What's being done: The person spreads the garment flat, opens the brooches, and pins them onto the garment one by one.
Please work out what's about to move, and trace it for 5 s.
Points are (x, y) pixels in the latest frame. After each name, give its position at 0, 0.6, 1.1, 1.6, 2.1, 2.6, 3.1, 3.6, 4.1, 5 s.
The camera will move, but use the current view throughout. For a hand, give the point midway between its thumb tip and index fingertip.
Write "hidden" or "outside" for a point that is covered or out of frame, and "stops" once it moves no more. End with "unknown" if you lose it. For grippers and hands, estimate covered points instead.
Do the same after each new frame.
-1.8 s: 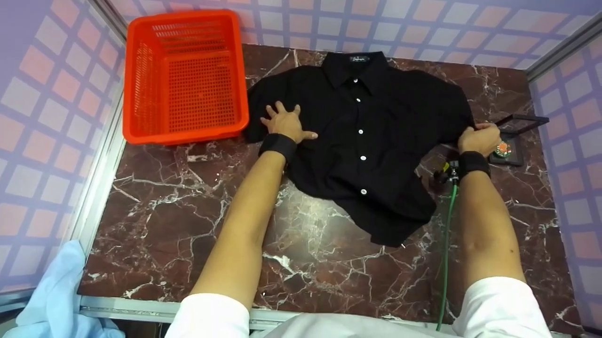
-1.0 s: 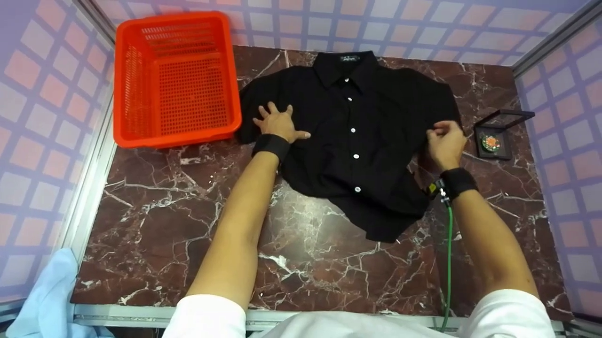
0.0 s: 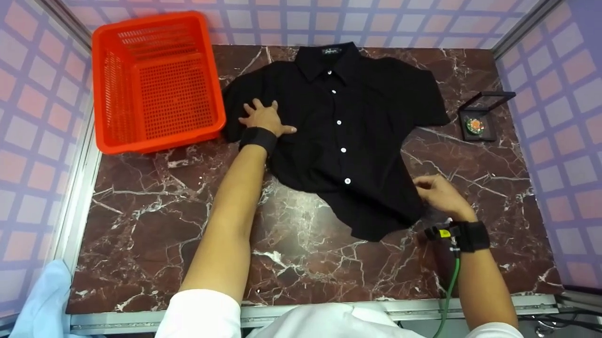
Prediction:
black short-sleeved button shirt: (342, 134) (343, 139) (344, 145) (346, 149) (345, 152) (345, 152) (345, 153) stops
right hand: (403, 186) (421, 207) (436, 224) (452, 244) (451, 199) (415, 148) (392, 120) (377, 120) stops

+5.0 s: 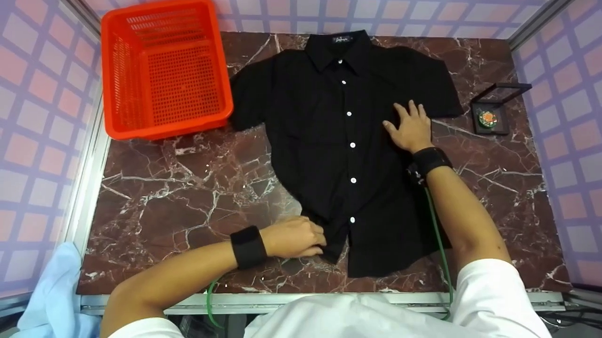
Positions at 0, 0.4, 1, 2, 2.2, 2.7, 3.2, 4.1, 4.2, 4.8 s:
left hand: (318, 246) (327, 252) (307, 216) (297, 218) (293, 225) (282, 243) (278, 251) (277, 148) (276, 147) (285, 185)

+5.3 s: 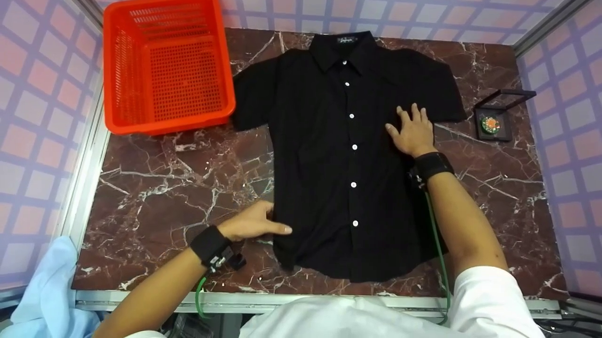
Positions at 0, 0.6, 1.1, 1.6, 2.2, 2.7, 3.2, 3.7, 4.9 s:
left hand: (288, 223) (274, 225) (260, 163) (269, 94) (266, 80) stops
right hand: (390, 113) (390, 113) (393, 108) (419, 91) (423, 102) (443, 95) (450, 91) (461, 89) (489, 118)

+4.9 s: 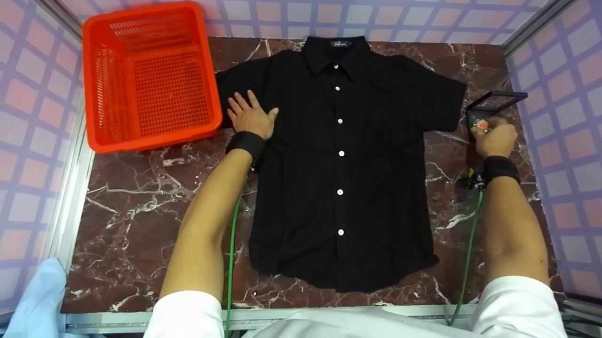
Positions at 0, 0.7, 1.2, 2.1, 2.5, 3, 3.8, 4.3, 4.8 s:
black short-sleeved button shirt: (341, 158) (341, 158) (341, 158) (341, 158) (341, 158) (341, 158) (341, 158) (351, 162) (355, 161)
round orange and green brooch: (481, 125) (456, 127) (395, 134) (397, 140) (399, 137) (401, 133) (399, 109) (394, 108) (392, 103)
right hand: (479, 120) (449, 122) (389, 133) (394, 134) (397, 131) (398, 127) (397, 105) (392, 104) (390, 100)

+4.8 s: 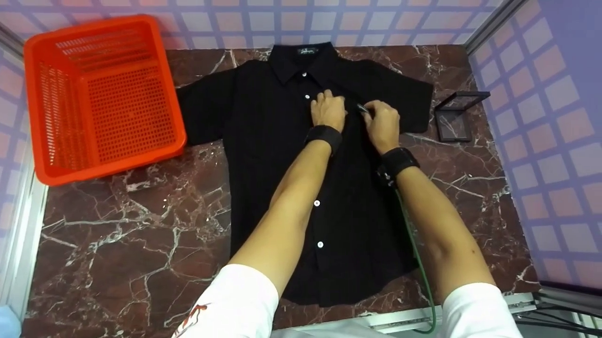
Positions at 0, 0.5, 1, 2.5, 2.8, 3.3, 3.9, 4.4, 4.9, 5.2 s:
black short-sleeved button shirt: (331, 169) (330, 169) (329, 169) (324, 169) (323, 170) (323, 170) (323, 170) (322, 170) stops
round orange and green brooch: (362, 109) (360, 107) (356, 103) (351, 100) (351, 99) (351, 98) (350, 98) (346, 99) stops
left hand: (341, 104) (338, 100) (337, 97) (339, 101) (340, 100) (340, 100) (340, 101) (336, 103) (323, 105) (322, 106)
right hand: (360, 106) (358, 103) (355, 99) (350, 98) (350, 98) (349, 97) (349, 94) (344, 95) stops

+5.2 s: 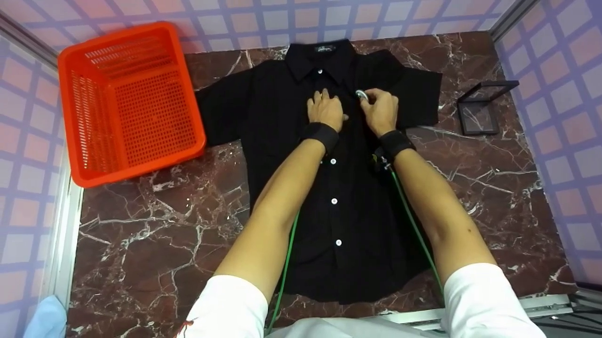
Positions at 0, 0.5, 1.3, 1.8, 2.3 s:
left hand: (338, 103) (338, 103) (338, 103) (320, 97) (262, 96)
right hand: (358, 92) (359, 92) (357, 93) (362, 97) (369, 99)

